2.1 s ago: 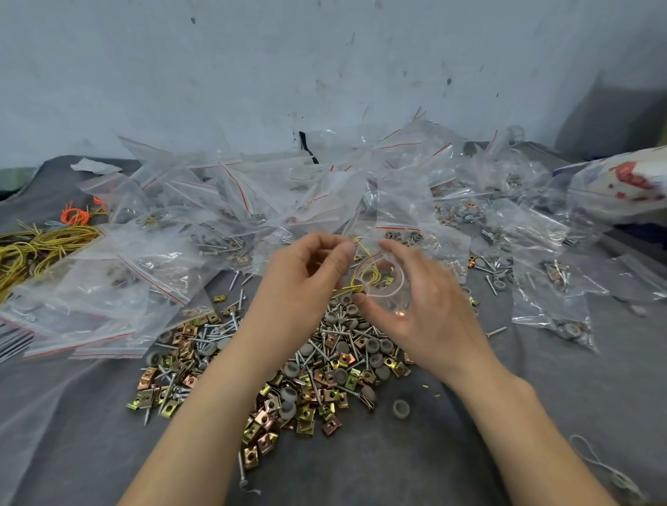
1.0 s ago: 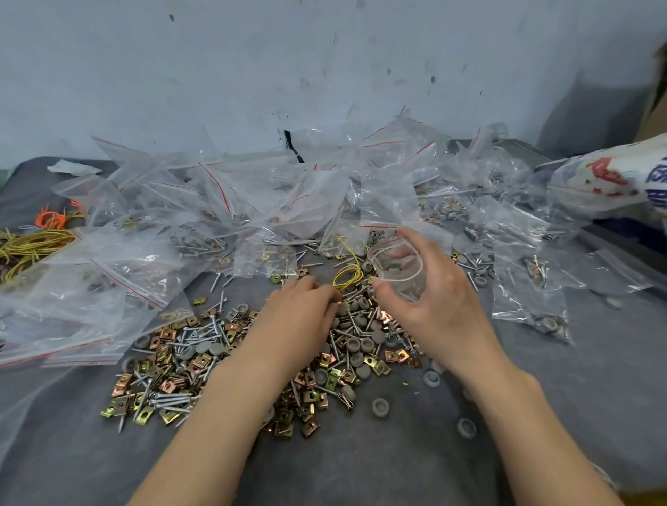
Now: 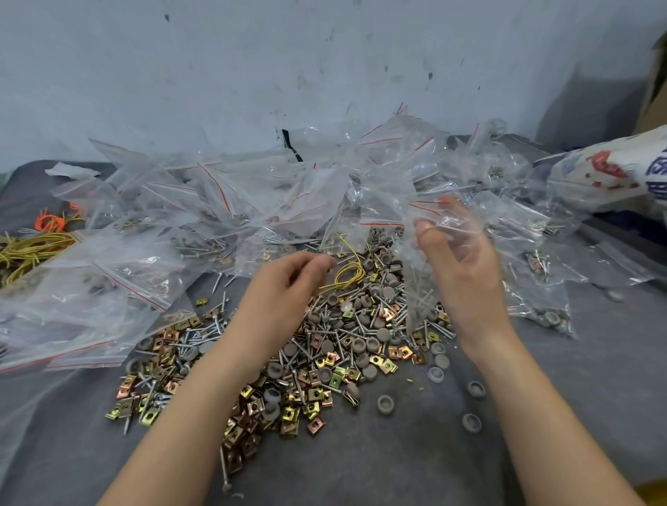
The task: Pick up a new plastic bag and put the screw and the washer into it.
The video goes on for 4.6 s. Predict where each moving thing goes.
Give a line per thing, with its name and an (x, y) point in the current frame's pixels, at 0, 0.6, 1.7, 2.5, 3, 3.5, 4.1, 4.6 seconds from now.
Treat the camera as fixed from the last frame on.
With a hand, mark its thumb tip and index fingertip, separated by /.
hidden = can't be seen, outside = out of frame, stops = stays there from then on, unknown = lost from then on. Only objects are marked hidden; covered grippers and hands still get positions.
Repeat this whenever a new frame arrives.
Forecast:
clear zip bag with red stripe: (429, 255) (417, 259) (411, 268) (430, 256) (411, 261) (399, 263) (360, 275) (379, 272)
left hand: (328, 259)/(340, 266) (315, 244)/(322, 242) (324, 278)/(332, 270) (325, 277)/(329, 278) (294, 263)/(305, 258) (292, 271)/(298, 254) (351, 225)/(355, 215) (306, 292)/(314, 289)
right hand: (418, 223)/(433, 193) (398, 235)/(418, 201) (389, 249)/(408, 203) (416, 227)/(435, 194) (399, 234)/(416, 200) (381, 241)/(397, 198) (330, 274)/(349, 219) (358, 260)/(377, 208)

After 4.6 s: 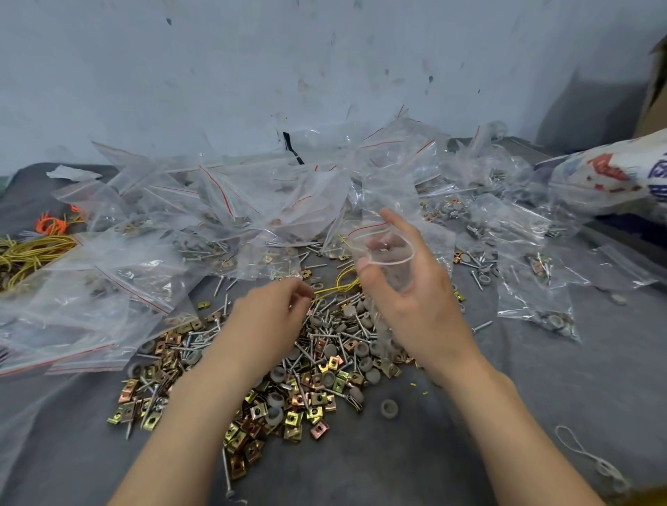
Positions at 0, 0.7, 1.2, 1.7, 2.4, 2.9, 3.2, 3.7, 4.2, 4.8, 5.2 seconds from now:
clear zip bag with red stripe: (382, 275) (389, 274) (387, 275) (384, 275) (383, 277) (386, 278) (394, 271) (412, 265) (408, 266) stops
gray plastic washer: hidden hidden hidden (299, 271) (308, 252) hidden hidden hidden hidden hidden hidden
left hand: (308, 295)/(316, 292) (323, 317)/(331, 314) (311, 272)/(319, 287) (295, 272)/(298, 263) (312, 256)/(313, 240) (357, 212)/(380, 188) (321, 263)/(331, 243) (339, 323)/(345, 313) (341, 320)/(349, 312) (344, 320)/(347, 310) (301, 247)/(311, 245)
right hand: (361, 264)/(380, 211) (368, 256)/(387, 206) (368, 256)/(386, 206) (363, 259)/(381, 208) (360, 264)/(378, 211) (358, 263)/(377, 210) (374, 254)/(390, 207) (396, 244)/(414, 197) (394, 245)/(410, 199) stops

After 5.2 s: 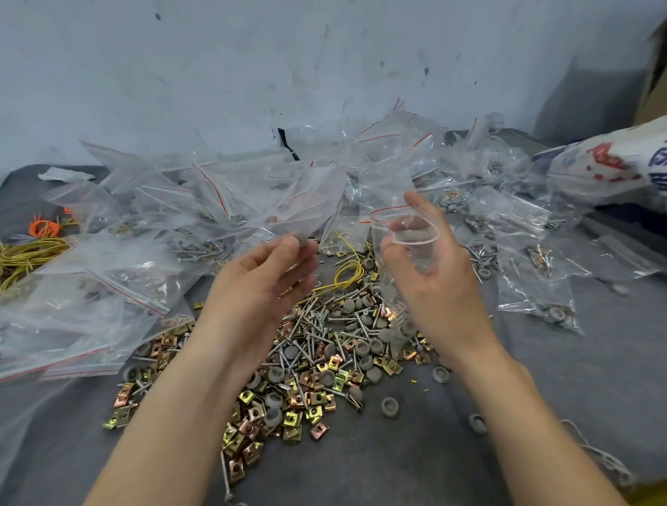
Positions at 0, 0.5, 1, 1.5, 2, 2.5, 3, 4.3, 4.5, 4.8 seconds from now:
clear zip bag with red stripe: (402, 261) (395, 267) (371, 279) (383, 274) (385, 270) (385, 269) (388, 268) (375, 278) (363, 279) (365, 281)
gray plastic washer: (299, 239) (300, 254) hidden hidden hidden hidden hidden hidden hidden hidden
left hand: (296, 245)/(307, 242) (308, 261)/(302, 239) (360, 233)/(365, 209) (275, 291)/(278, 283) (291, 316)/(286, 314) (289, 316)/(283, 317) (279, 303)/(278, 303) (283, 254)/(295, 240) (282, 238)/(296, 223) (340, 229)/(356, 217)
right hand: (388, 240)/(403, 192) (375, 245)/(391, 198) (338, 275)/(359, 213) (359, 252)/(380, 201) (363, 248)/(386, 199) (364, 245)/(388, 197) (368, 244)/(391, 197) (348, 262)/(368, 208) (334, 272)/(358, 212) (330, 274)/(356, 212)

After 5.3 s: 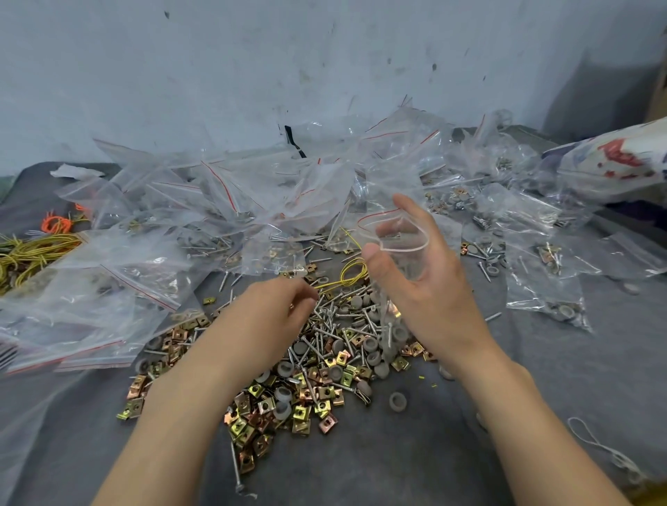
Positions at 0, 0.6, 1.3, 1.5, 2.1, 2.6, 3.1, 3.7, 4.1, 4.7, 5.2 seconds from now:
clear zip bag with red stripe: (393, 267) (395, 267) (396, 267) (396, 267) (386, 271) (380, 275) (401, 263) (407, 260) (401, 261) stops
silver screw: hidden hidden (314, 268) (316, 249) (318, 225) hidden hidden hidden hidden hidden hidden
silver screw: hidden hidden hidden hidden hidden hidden hidden hidden (312, 274) (312, 264) (310, 261)
left hand: (314, 294)/(321, 292) (310, 316)/(313, 310) (312, 266)/(334, 248) (318, 260)/(332, 256) (306, 224)/(328, 223) (334, 202)/(346, 184) (322, 326)/(352, 317) (326, 294)/(335, 289) (304, 267)/(324, 257) (308, 273)/(326, 265) (321, 270)/(331, 260)
right hand: (371, 246)/(393, 196) (374, 244)/(394, 196) (375, 243)/(393, 196) (373, 243)/(394, 195) (360, 254)/(383, 200) (349, 263)/(373, 204) (379, 241)/(400, 189) (389, 232)/(409, 185) (384, 234)/(403, 186) (385, 233)/(403, 187) (382, 238)/(400, 189)

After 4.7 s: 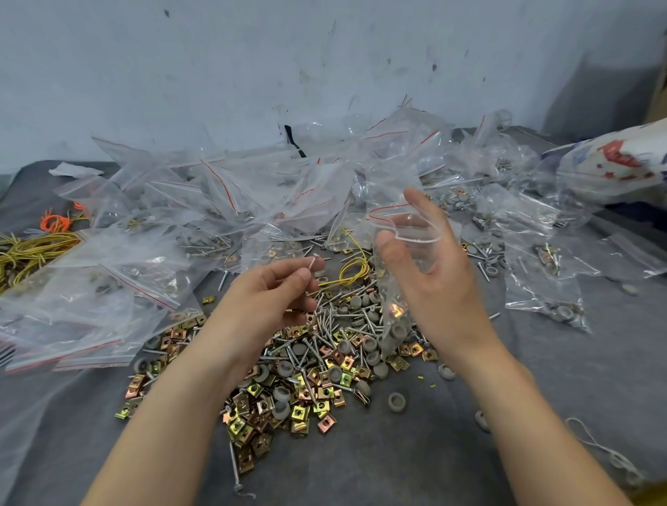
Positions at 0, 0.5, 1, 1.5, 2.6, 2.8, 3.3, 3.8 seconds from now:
clear zip bag with red stripe: (402, 261) (401, 262) (385, 270) (381, 273) (418, 256) (416, 257) (406, 260) (393, 265)
silver screw: (312, 264) (309, 261) (320, 206) hidden hidden hidden hidden hidden
silver screw: hidden hidden hidden hidden hidden (340, 281) (329, 272) (287, 221)
left hand: (308, 273)/(326, 265) (320, 270)/(330, 260) (317, 218)/(331, 200) (330, 207)/(340, 188) (361, 313)/(355, 313) (338, 280)/(336, 302) (318, 267)/(331, 257) (287, 230)/(288, 219)
right hand: (384, 233)/(403, 187) (382, 238)/(399, 190) (360, 250)/(382, 197) (355, 253)/(377, 198) (404, 224)/(423, 184) (401, 224)/(422, 183) (391, 229)/(412, 185) (373, 242)/(393, 194)

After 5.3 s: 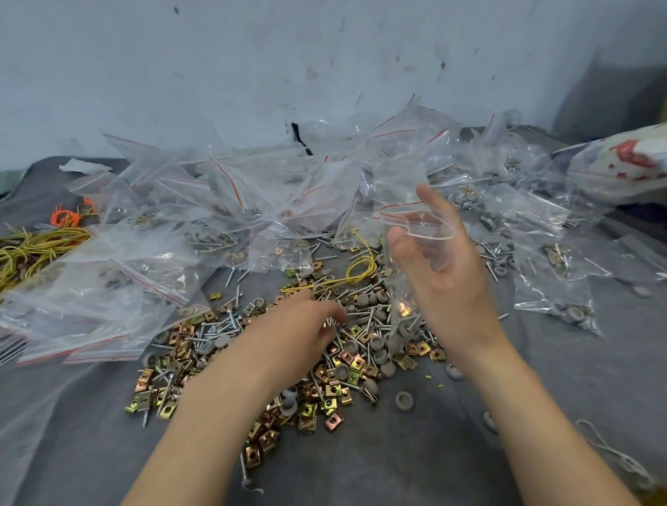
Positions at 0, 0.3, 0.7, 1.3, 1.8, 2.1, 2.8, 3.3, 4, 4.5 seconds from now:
clear zip bag with red stripe: (411, 259) (410, 259) (410, 260) (411, 259) (411, 259) (408, 258) (404, 261) (390, 266) (426, 272) (452, 267)
silver screw: hidden (337, 337) (333, 310) (327, 268) (331, 268) (327, 259) (308, 224) (382, 229) hidden hidden
left hand: (339, 324)/(352, 315) (343, 335)/(348, 325) (329, 316)/(334, 318) (321, 276)/(334, 262) (334, 276)/(334, 272) (335, 266)/(332, 259) (322, 232)/(320, 221) (380, 204)/(384, 187) (310, 295)/(313, 280) (377, 388)/(364, 326)
right hand: (393, 232)/(413, 186) (394, 232)/(414, 186) (394, 234)/(413, 187) (393, 231)/(414, 186) (395, 231)/(414, 184) (393, 232)/(412, 184) (387, 236)/(404, 189) (356, 254)/(386, 193) (417, 225)/(429, 189) (456, 210)/(439, 197)

